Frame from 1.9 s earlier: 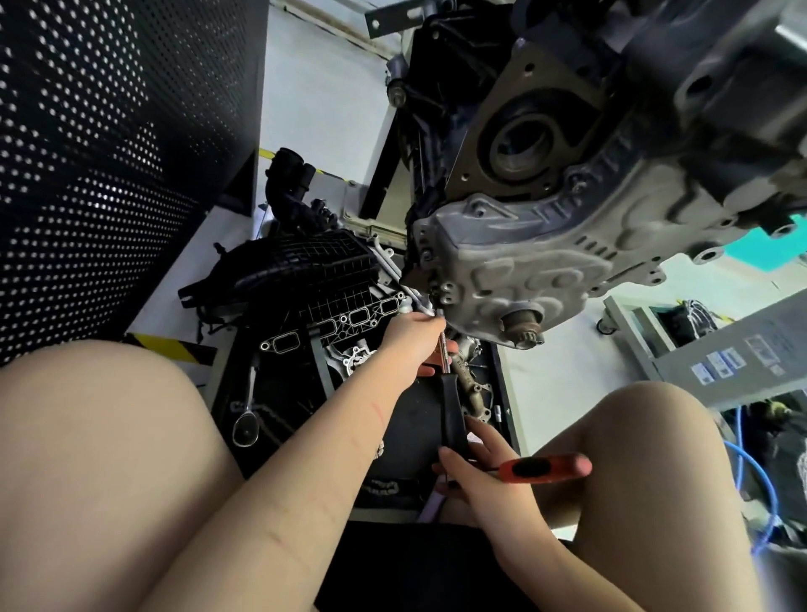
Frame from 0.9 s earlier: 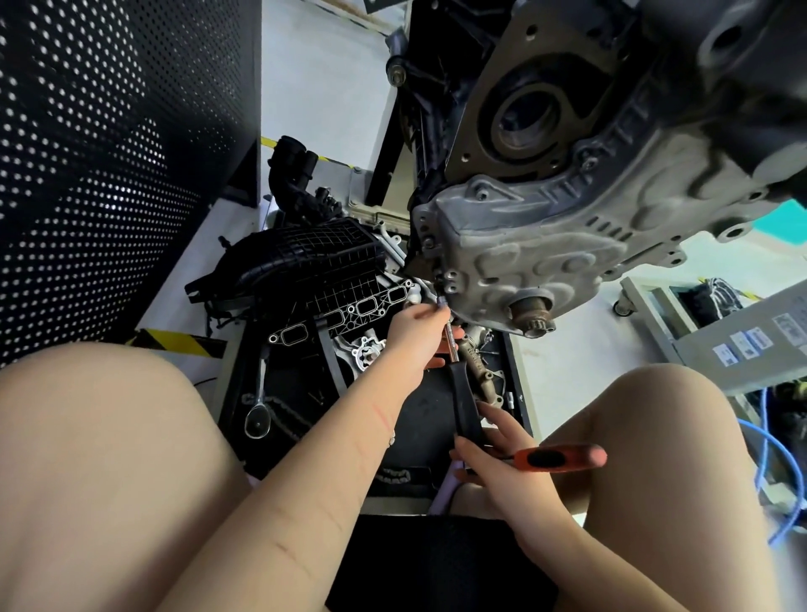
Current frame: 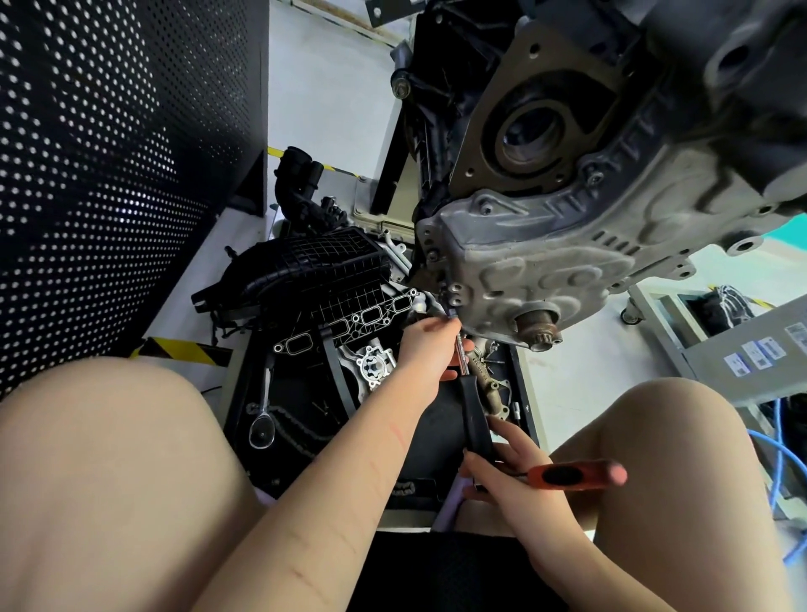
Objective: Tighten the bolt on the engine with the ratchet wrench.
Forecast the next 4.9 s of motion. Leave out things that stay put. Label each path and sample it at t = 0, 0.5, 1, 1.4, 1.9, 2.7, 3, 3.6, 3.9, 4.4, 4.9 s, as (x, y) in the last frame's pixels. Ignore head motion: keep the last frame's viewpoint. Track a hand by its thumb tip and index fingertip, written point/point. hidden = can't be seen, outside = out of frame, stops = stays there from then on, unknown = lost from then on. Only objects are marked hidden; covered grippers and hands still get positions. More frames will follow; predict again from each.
red-handled ratchet wrench: (538, 477) (538, 476) (558, 450) (573, 445) (518, 447) (519, 441) (536, 424) (559, 459) (572, 478) (558, 466) (566, 461)
black-handled socket driver: (469, 391) (466, 389) (467, 381) (466, 380) (456, 399) (454, 394) (439, 389) (444, 395) (461, 395) (460, 389) (467, 385)
left hand: (459, 318)/(464, 321) (455, 320)/(462, 323) (453, 310)/(460, 318) (467, 339)/(484, 372) (456, 344)/(465, 373) (483, 391)/(433, 410) (464, 395)/(445, 416) (400, 302)/(413, 315) (441, 310)/(449, 311) (446, 309)/(448, 298) (451, 307)/(461, 303)
right hand: (460, 456)/(469, 417) (458, 456)/(469, 418) (457, 445)/(471, 418) (468, 418)/(459, 418) (437, 435)/(440, 424) (460, 446)/(468, 458) (469, 430)/(466, 435) (474, 451)/(467, 440) (478, 464)/(481, 455) (467, 451)/(471, 439) (474, 447)/(478, 434)

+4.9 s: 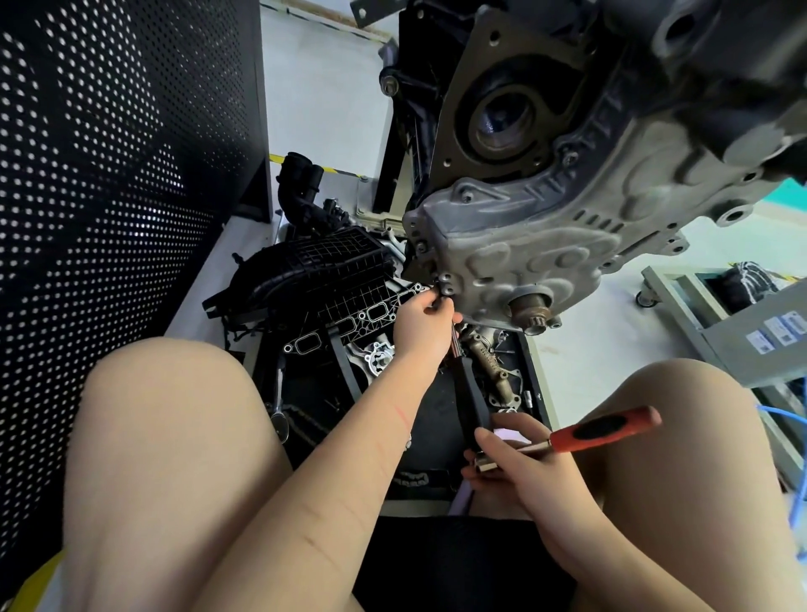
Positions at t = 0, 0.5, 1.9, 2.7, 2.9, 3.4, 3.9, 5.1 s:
red-handled ratchet wrench: (562, 440) (565, 430) (548, 428) (564, 423) (558, 420) (538, 421) (564, 418) (519, 412)
left hand: (446, 297)/(454, 292) (444, 296)/(457, 296) (479, 379)/(445, 402) (485, 361)/(483, 391) (480, 372)/(469, 396) (487, 375)/(463, 396) (473, 360)/(471, 391) (474, 362)/(476, 395)
right hand: (471, 432)/(475, 418) (467, 425)/(470, 416) (452, 438)/(473, 452) (454, 425)/(465, 441) (454, 427)/(470, 427) (459, 414)/(483, 423) (462, 439)/(469, 423) (465, 422)/(464, 403)

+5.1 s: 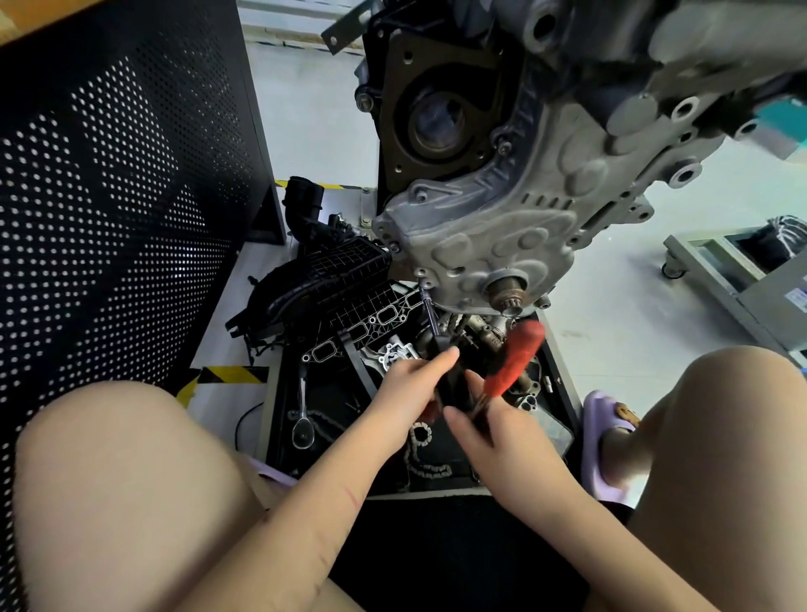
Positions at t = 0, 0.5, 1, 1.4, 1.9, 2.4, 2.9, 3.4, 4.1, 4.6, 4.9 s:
red-handled ratchet wrench: (494, 387) (489, 399) (541, 390) (510, 396) (539, 401) (495, 394) (532, 395) (542, 390) (520, 383) (541, 390) (497, 378)
left hand: (456, 347)/(459, 377) (465, 352)/(450, 381) (463, 340)/(460, 375) (461, 350)/(457, 379) (464, 347)/(447, 378) (464, 354)/(451, 389) (466, 366)/(445, 398) (473, 344)/(462, 383) (469, 350)/(461, 378) (473, 352)/(454, 388) (474, 354)/(461, 382)
right hand: (442, 401)/(445, 385) (444, 412)/(464, 413) (462, 394)/(457, 420) (444, 401)/(439, 414) (465, 390)/(446, 423) (437, 394)/(442, 417) (458, 394)/(452, 427) (469, 382)/(455, 404) (455, 382)/(446, 397) (467, 384)/(458, 414) (444, 389)/(454, 395)

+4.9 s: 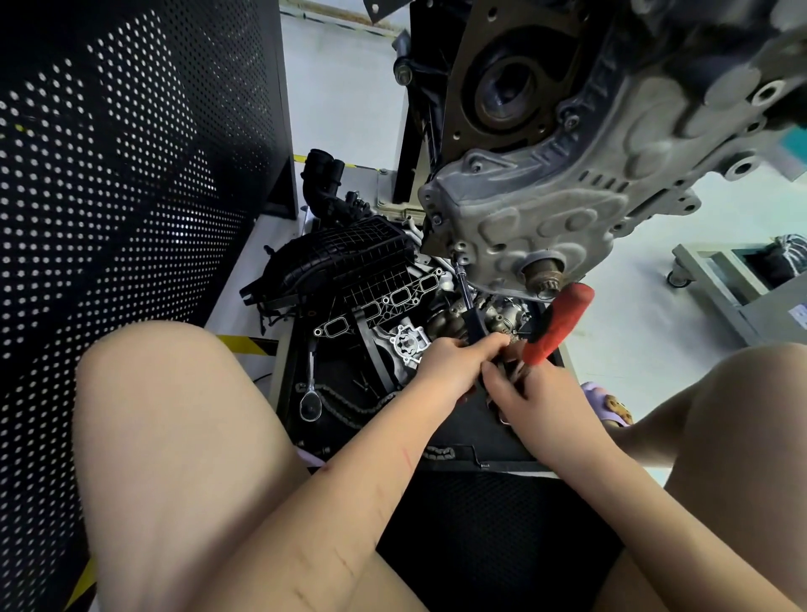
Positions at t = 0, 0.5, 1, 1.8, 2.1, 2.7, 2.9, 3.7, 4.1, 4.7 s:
red-handled ratchet wrench: (535, 355) (584, 382) (536, 372) (585, 386) (586, 387) (587, 404) (584, 396) (573, 393) (573, 376) (500, 380)
black-handled socket driver: (477, 326) (484, 324) (482, 327) (491, 329) (489, 333) (477, 342) (480, 335) (476, 333) (474, 327) (474, 322)
left hand: (509, 332)/(493, 358) (512, 327)/(506, 358) (508, 339)/(484, 370) (509, 336)/(501, 357) (506, 335)/(497, 362) (449, 269)/(459, 271) (454, 268)/(464, 271) (458, 268)/(469, 262) (466, 272)/(481, 296) (487, 321)/(476, 349)
right hand: (480, 362)/(488, 369) (512, 362)/(503, 391) (486, 372)/(505, 391) (517, 362)/(512, 389) (516, 366)/(514, 396) (501, 389)/(489, 396) (499, 380)/(491, 388) (489, 375)/(482, 388) (486, 354)/(476, 376) (459, 385)/(478, 385)

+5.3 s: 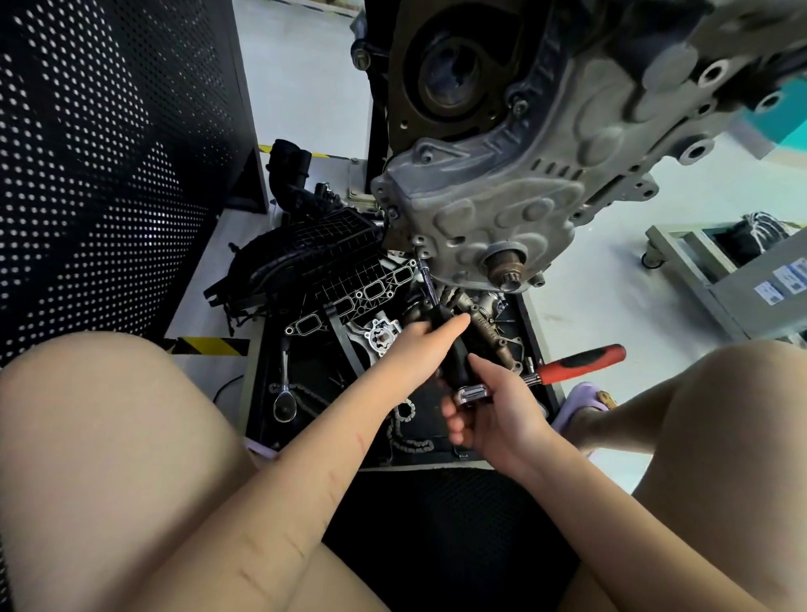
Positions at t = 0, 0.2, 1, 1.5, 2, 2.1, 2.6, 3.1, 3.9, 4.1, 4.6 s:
red-handled ratchet wrench: (545, 375) (539, 375) (491, 368) (551, 369) (547, 363) (540, 361) (504, 376) (530, 374) (505, 376) (517, 389) (522, 425)
black-handled socket driver: (443, 318) (440, 318) (436, 321) (449, 321) (446, 322) (445, 322) (444, 325) (443, 325) (438, 323) (438, 330) (432, 354)
left hand: (467, 310)/(461, 341) (460, 315)/(455, 343) (455, 318)/(447, 349) (470, 311)/(467, 347) (469, 313)/(462, 344) (468, 312)/(461, 345) (467, 324)/(453, 352) (468, 319)/(436, 352) (460, 326)/(427, 352) (453, 300)/(437, 339) (391, 269)/(404, 278)
right hand: (461, 354)/(437, 390) (451, 350)/(429, 395) (431, 382)/(446, 393) (475, 347)/(443, 387) (456, 349)/(440, 388) (448, 360)/(449, 387) (444, 353)/(458, 395) (467, 334)/(437, 400) (435, 361)/(456, 389) (444, 370)/(451, 393) (439, 400)/(449, 430)

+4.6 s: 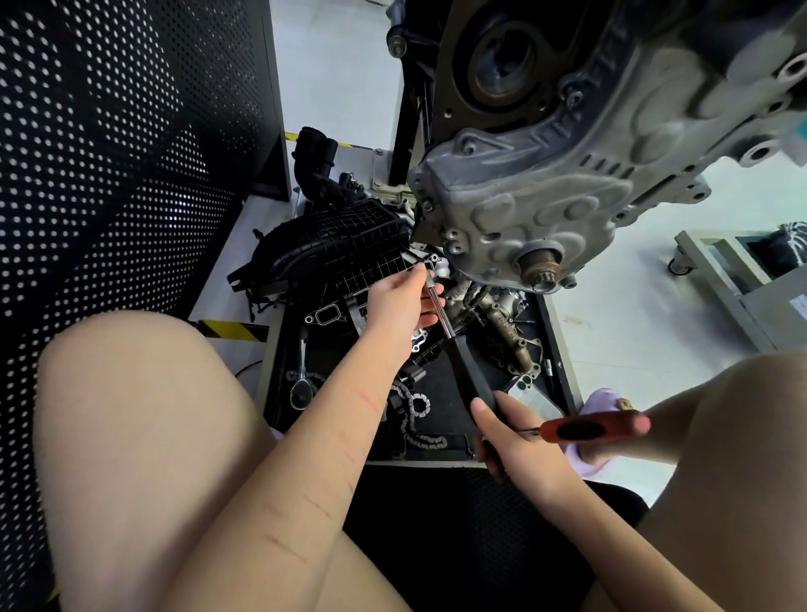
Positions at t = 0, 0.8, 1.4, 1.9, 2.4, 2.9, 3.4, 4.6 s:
red-handled ratchet wrench: (552, 430) (549, 396) (550, 394) (549, 386) (552, 383) (569, 379) (563, 379) (583, 359)
black-handled socket driver: (460, 352) (460, 315) (467, 335) (470, 329) (470, 328) (468, 323) (469, 331) (482, 330)
left hand: (422, 263)/(435, 273) (444, 233)/(449, 231) (454, 268)/(458, 262) (457, 264)/(455, 248) (456, 267)/(464, 252) (455, 262)/(457, 247) (453, 257)/(465, 266) (479, 287)/(492, 325)
right hand: (466, 399)/(475, 430) (458, 361)/(463, 393) (464, 373)/(469, 402) (465, 366)/(468, 393) (468, 363)/(472, 392) (469, 356)/(450, 386) (467, 360)/(453, 389) (482, 345)/(470, 373)

